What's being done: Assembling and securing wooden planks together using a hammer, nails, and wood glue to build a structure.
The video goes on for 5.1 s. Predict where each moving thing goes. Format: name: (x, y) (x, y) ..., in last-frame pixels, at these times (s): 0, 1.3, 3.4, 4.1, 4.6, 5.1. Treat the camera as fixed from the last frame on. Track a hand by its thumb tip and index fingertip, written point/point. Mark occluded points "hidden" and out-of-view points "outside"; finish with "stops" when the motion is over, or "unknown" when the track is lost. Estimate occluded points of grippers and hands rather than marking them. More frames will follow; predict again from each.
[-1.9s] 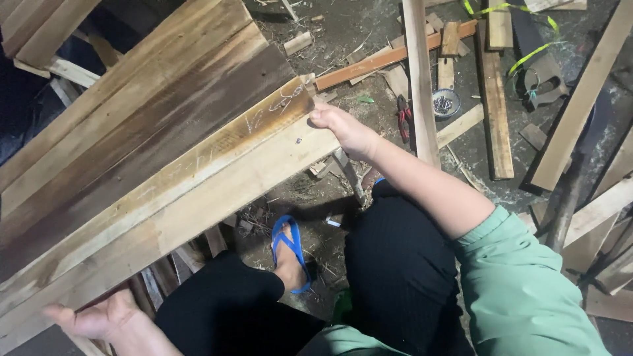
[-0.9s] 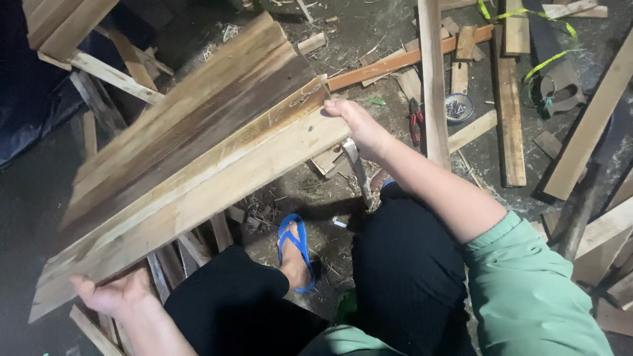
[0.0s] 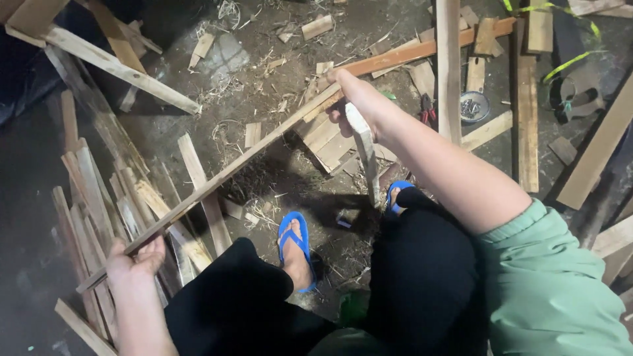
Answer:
wide panel of joined wooden planks: (213, 183) (203, 172) (216, 183) (228, 172) (223, 180) (215, 174)
short yellowish wooden batten with pale end: (366, 153) (349, 155) (341, 176) stops
left hand: (116, 240)/(136, 232) (100, 246)/(123, 239) unknown
right hand: (334, 76)/(326, 88) (321, 90)/(317, 100) (299, 114)/(310, 132) (303, 116)/(307, 131) (303, 120)/(305, 132) (306, 123)/(300, 130)

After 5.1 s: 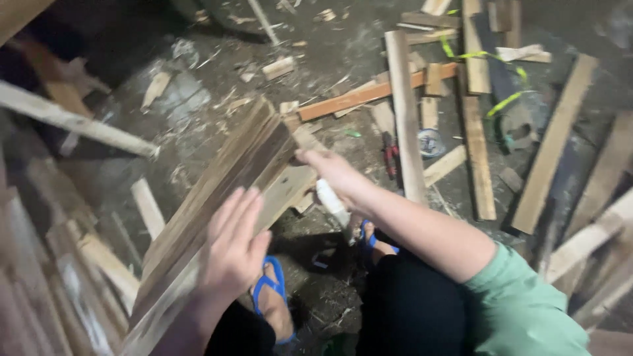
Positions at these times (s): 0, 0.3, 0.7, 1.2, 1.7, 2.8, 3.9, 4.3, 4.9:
wide panel of joined wooden planks: (213, 218) (210, 219) (221, 202) (222, 189) (214, 186) (218, 180) (222, 177) (227, 174) (231, 174)
short yellowish wooden batten with pale end: (336, 208) (336, 207) (340, 205) (342, 178) (303, 192) stops
left hand: (265, 232)/(258, 199) (290, 217)/(284, 187) (279, 206)/(290, 182) (265, 207)/(267, 181) (252, 216)/(250, 193) (262, 213)/(257, 192) (259, 220)/(259, 198) (261, 221)/(259, 198) (251, 224)/(249, 211)
right hand: (301, 159)/(294, 164) (296, 155)/(302, 164) (308, 150)/(306, 164) (346, 186)/(337, 144) (306, 208)/(294, 156) (300, 211)/(295, 158) (300, 215)/(291, 157) (301, 215)/(290, 155) (295, 224)/(289, 156)

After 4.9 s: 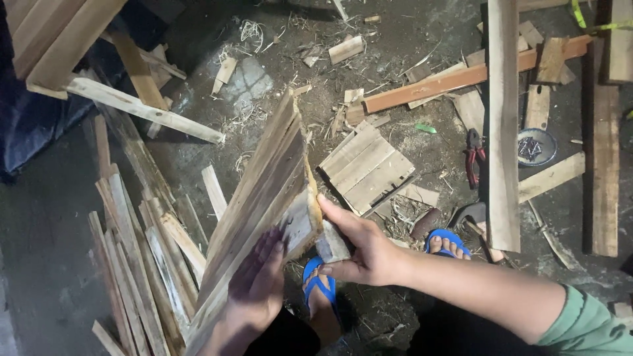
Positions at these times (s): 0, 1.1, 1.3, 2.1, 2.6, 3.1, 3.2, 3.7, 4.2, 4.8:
wide panel of joined wooden planks: (259, 208) (252, 213) (251, 213) (248, 215) stops
left hand: (282, 256)/(279, 244) (283, 263)/(284, 242) (281, 263)/(283, 243) (280, 263)/(279, 239) (282, 255)/(275, 232) (287, 251)/(277, 226) stops
right hand: (323, 272)/(320, 199) (329, 268)/(322, 199) (329, 268)/(322, 199) (329, 267)/(322, 198) (327, 265)/(320, 197) (326, 264)/(322, 196) (325, 264)/(322, 196) (323, 265)/(320, 196) (323, 266)/(319, 196) (332, 254)/(323, 193)

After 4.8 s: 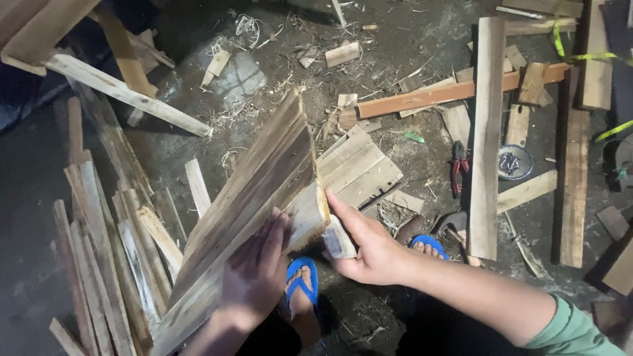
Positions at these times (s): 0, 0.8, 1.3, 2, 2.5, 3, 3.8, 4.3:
wide panel of joined wooden planks: (249, 208) (253, 203) (261, 201) (265, 196) (263, 191) (255, 200) (248, 215) (243, 217)
short yellowish wooden batten with pale end: (338, 238) (392, 244) (391, 253) (384, 230) stops
brown wooden slat: (575, 173) (575, 173) (575, 173) (561, 165) (505, 162) (394, 211) (381, 194) (391, 209)
left hand: (282, 244)/(279, 219) (267, 246)/(267, 216) (265, 254)/(271, 217) (262, 257)/(263, 221) (269, 247)/(270, 212) (266, 224)/(269, 213) (288, 231)/(277, 214) (275, 235)/(270, 221)
right hand: (335, 251)/(331, 190) (460, 172)/(449, 170) (445, 184)/(436, 181) (542, 244)/(569, 246) (474, 234)/(472, 234) (414, 234)/(413, 219) (381, 224)/(370, 210) (395, 251)/(381, 230)

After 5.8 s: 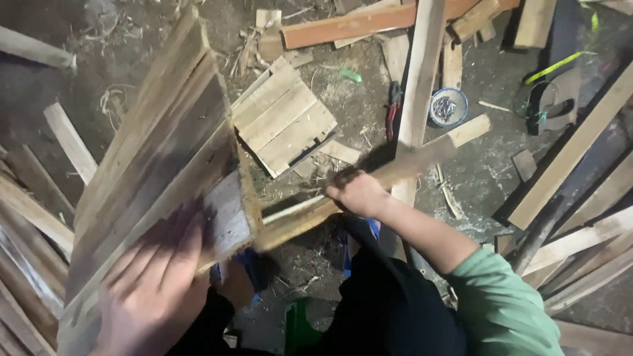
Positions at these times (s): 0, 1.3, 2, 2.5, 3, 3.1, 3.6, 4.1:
wide panel of joined wooden planks: (158, 178) (168, 161) (190, 145) (195, 119) (236, 134) (226, 135) (198, 121) (230, 146)
short yellowish wooden batten with pale end: (321, 206) (482, 153) (502, 128) stops
brown wooden slat: (356, 193) (481, 143) (487, 148) stops
long-handled machete with dark curved blade: (556, 203) (556, 203) (556, 203) (590, 215) (585, 193) (553, 181) stops
pale grey wooden slat: (596, 277) (596, 277) (596, 277) (596, 277) (596, 277) (596, 277) outside outside
left hand: (190, 245)/(198, 219) (191, 256)/(191, 220) (195, 262)/(191, 220) (169, 216)/(183, 195) (298, 291)/(306, 291) (297, 262)/(308, 266) (273, 238)/(280, 252) (207, 224)/(213, 184)
right hand: (341, 197)/(334, 186) (462, 177)/(489, 168) (516, 194)/(554, 195) (564, 242)/(585, 244) (513, 257)/(525, 266) (522, 260)/(529, 264) (585, 312)/(591, 329) (538, 258)/(556, 239)

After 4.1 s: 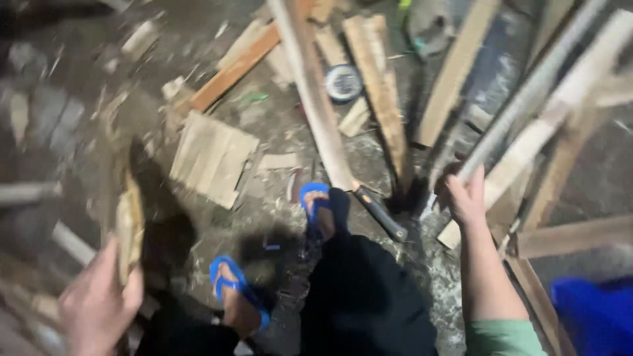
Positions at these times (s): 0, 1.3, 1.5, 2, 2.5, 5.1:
wide panel of joined wooden planks: (121, 203) (86, 210) (88, 210) (109, 202) (112, 211) hidden
pale grey wooden slat: (529, 94) (325, 88) (324, 87) (324, 87) (405, 112) (367, 100)
tan wooden slat: (562, 163) (562, 163) (562, 163) (562, 163) (562, 163) (619, 145)
left hand: (128, 267)/(114, 235) (118, 282)/(104, 252) (120, 282)/(105, 253) (125, 279)/(106, 254) (122, 284)/(119, 248) unknown
right hand: (450, 180)/(459, 157) (340, 155)/(347, 151) (332, 151)/(346, 143) (331, 154)/(349, 138) (400, 163)/(410, 145) (559, 200)/(577, 211)

